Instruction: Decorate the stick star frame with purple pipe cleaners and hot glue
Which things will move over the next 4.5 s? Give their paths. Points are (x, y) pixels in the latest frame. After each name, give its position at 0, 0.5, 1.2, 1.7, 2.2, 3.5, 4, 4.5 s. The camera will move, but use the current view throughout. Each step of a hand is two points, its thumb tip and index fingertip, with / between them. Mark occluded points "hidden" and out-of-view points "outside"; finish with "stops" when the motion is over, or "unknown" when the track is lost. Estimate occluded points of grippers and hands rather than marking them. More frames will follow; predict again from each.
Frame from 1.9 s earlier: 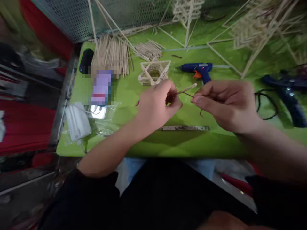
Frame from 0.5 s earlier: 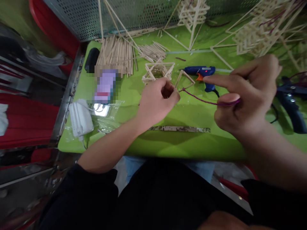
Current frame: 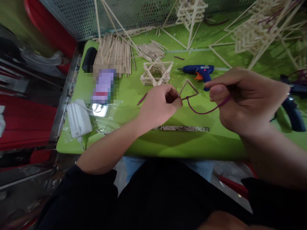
small wooden stick triangle: (188, 91) (190, 92) (188, 88) (193, 100) (188, 89) (189, 88) (191, 94) (191, 94)
purple pipe cleaner: (204, 113) (201, 115) (199, 112) (200, 118) (197, 103) (193, 105) (192, 104) (196, 105)
left hand: (180, 101)/(176, 102) (182, 102)/(177, 105) (179, 99)/(175, 102) (184, 109)/(181, 114) (185, 100)/(181, 104) (178, 98)/(177, 101) (180, 102)/(179, 105) (184, 105)/(181, 108)
right hand: (212, 88)/(204, 88) (198, 91)/(206, 88) (204, 95)/(198, 89) (203, 93)/(196, 97) (211, 80)/(201, 72) (188, 98)/(194, 111) (182, 106)/(201, 116) (188, 102)/(197, 92)

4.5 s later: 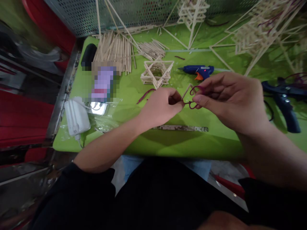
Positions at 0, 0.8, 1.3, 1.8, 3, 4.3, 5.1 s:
small wooden stick triangle: (191, 94) (197, 93) (200, 95) (202, 96) (198, 91) (186, 77) (191, 78)
purple pipe cleaner: (196, 104) (209, 92) (211, 85) (197, 101) (197, 101) (196, 96) (196, 100)
left hand: (183, 105)/(181, 107) (190, 105)/(186, 108) (193, 110)/(186, 112) (203, 112)/(188, 112) (198, 102)/(185, 108) (185, 87)/(184, 93) (184, 89)/(180, 95)
right hand: (188, 101)/(197, 91) (194, 103)/(191, 78) (182, 101)/(191, 90) (184, 103)/(187, 85) (191, 106)/(190, 104) (190, 102)/(200, 106) (189, 108)/(201, 111)

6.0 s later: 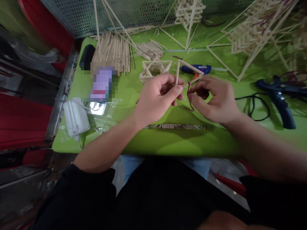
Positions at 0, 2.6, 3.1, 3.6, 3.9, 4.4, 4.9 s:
small wooden stick triangle: (186, 73) (202, 70) (201, 71) (201, 69) (202, 68) (200, 71) (206, 66)
purple pipe cleaner: (189, 98) (185, 93) (185, 93) (192, 86) (186, 91) stops
purple pipe cleaner: (158, 94) (158, 94) (158, 94) (158, 94) (158, 94) (158, 94) (163, 97)
right hand: (188, 97)/(190, 98) (198, 78)/(204, 83) (198, 78)/(204, 83) (200, 75)/(204, 81) (201, 75)/(205, 80) (200, 75)/(204, 82) (203, 72)/(207, 79)

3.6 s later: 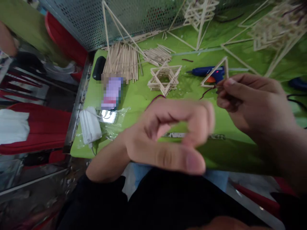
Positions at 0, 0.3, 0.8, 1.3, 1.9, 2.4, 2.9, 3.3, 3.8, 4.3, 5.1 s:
small wooden stick triangle: (218, 75) (219, 73) (216, 76) (223, 71) (224, 72) (219, 80) (213, 88) (204, 95) (202, 94) (210, 84) (218, 80)
purple pipe cleaner: (206, 93) (199, 99) (200, 98) (201, 98) (201, 99) (197, 101) (201, 105) (200, 107) (196, 107) (199, 103) (201, 102)
purple pipe cleaner: (168, 101) (168, 101) (168, 101) (173, 103) (179, 88) (171, 71) (194, 97) (201, 99) (196, 96) (174, 81) (172, 82)
right hand: (217, 82)/(221, 87) (218, 81)/(223, 86) (217, 81)/(221, 88) (221, 78)/(225, 84) (223, 77)/(227, 84) (217, 85)/(219, 86) (213, 91)/(215, 90) (208, 96)/(209, 95) (206, 94)/(209, 95) (217, 86)/(217, 87) (226, 83)/(225, 85)

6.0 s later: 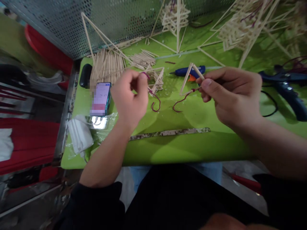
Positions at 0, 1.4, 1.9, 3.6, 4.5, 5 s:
small wooden stick triangle: (191, 79) (182, 94) (181, 101) (214, 78) (195, 98) (183, 98)
purple pipe cleaner: (180, 100) (180, 104) (179, 107) (197, 104) (190, 115) (183, 110)
purple pipe cleaner: (147, 78) (172, 93) (174, 87) (179, 87) (185, 104) (178, 98)
left hand: (147, 73)/(142, 87) (168, 95)/(174, 95) (175, 86)/(176, 90) (142, 42)/(127, 22) (193, 109)/(186, 97) (174, 97)/(173, 98)
right hand: (196, 80)/(199, 82) (187, 94)/(191, 98) (186, 98)/(190, 102) (218, 75)/(217, 80) (194, 96)/(195, 98) (188, 94)/(190, 96)

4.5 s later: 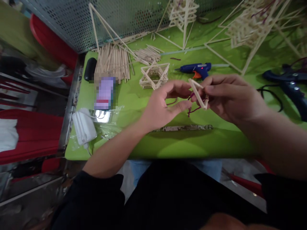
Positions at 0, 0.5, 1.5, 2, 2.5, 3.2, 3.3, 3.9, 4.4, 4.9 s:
small wooden stick triangle: (201, 93) (189, 93) (185, 93) (182, 84) (175, 77) (179, 77) (178, 76) (176, 76) (178, 77) (179, 77)
purple pipe cleaner: (195, 110) (187, 105) (188, 104) (184, 102) (184, 95) (181, 97) (181, 97) (180, 95) (180, 96) (178, 98)
purple pipe cleaner: (190, 99) (183, 94) (186, 97) (178, 88) (170, 82) (172, 79) (172, 78) (169, 77) (171, 78) (172, 80)
left hand: (198, 104)/(192, 92) (179, 92)/(178, 93) (193, 97)/(181, 101) (185, 83)/(175, 92) (170, 81)/(166, 88) (170, 79)/(168, 85) (170, 78)/(167, 84) (167, 77)/(167, 83) (169, 79)/(166, 86) (170, 79)/(168, 85)
right hand: (200, 91)/(201, 94) (194, 90)/(196, 92) (189, 94)/(192, 93) (200, 83)/(205, 72) (199, 76)/(205, 78) (195, 79)/(204, 77) (194, 82)/(206, 76) (196, 86)/(202, 71) (198, 81)/(206, 71) (197, 83)/(205, 75)

